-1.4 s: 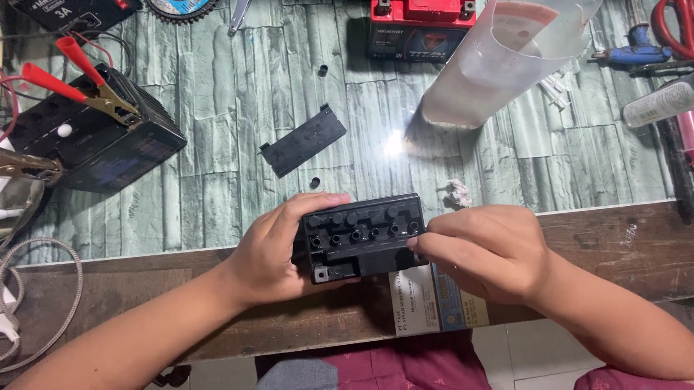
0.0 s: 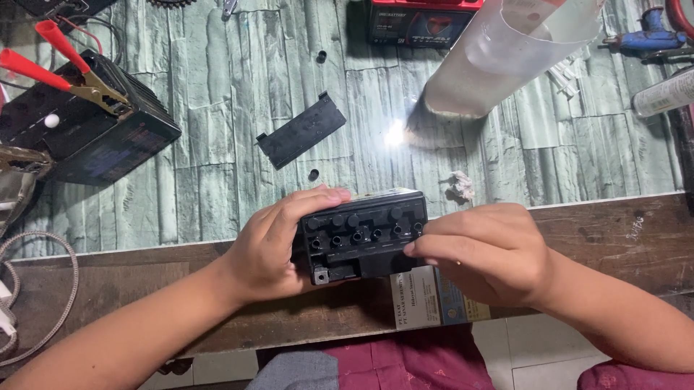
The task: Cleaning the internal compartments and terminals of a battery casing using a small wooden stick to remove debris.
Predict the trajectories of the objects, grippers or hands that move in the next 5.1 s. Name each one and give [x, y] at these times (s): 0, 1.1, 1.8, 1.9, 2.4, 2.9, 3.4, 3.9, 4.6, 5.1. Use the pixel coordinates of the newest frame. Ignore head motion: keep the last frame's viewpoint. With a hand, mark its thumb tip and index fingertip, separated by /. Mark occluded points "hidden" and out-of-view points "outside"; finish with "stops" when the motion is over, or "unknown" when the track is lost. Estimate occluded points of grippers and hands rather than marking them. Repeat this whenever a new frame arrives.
small black battery with open cells: [365, 237] [368, 240] [367, 235] [366, 231] [365, 228] [366, 226] [360, 222] stops
small wooden stick: [453, 259] [466, 252] [452, 269] [450, 263] [460, 238] [493, 193] [424, 231] [423, 233] [420, 233] [446, 228]
left hand: [351, 272]/[335, 200] [351, 282]/[338, 208] [354, 279]/[338, 199] [355, 276]/[337, 195] [355, 274]/[335, 190] [354, 276]/[337, 189] [351, 265]/[332, 182] stops
right hand: [432, 254]/[415, 246] [434, 251]/[417, 242] [422, 271]/[407, 262] [425, 260]/[410, 251] [427, 241]/[415, 233] [484, 183]/[466, 185] [445, 241]/[435, 224] [440, 225]/[435, 218] [440, 219]/[430, 210] [428, 243]/[456, 228]

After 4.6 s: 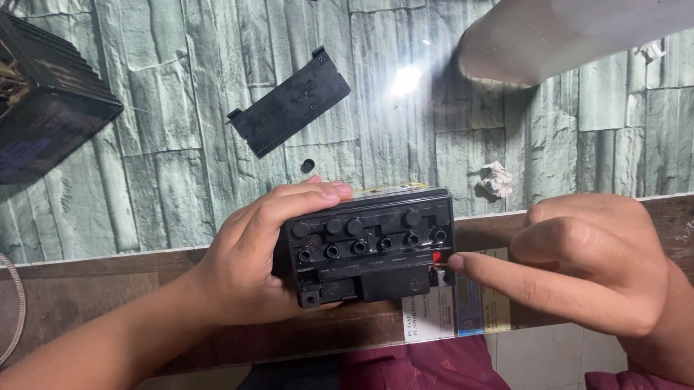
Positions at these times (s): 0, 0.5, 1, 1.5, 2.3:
small wooden stick: [448, 266] [482, 260] hidden hidden [491, 145]
left hand: [353, 291]/[328, 199] [355, 295]/[328, 198] [356, 299]/[327, 196] [357, 301]/[329, 199] [352, 315]/[332, 203]
right hand: [475, 247]/[464, 239] [456, 273]/[498, 265] [481, 248]/[463, 241] [480, 230]/[478, 215] [486, 158]/[487, 142]

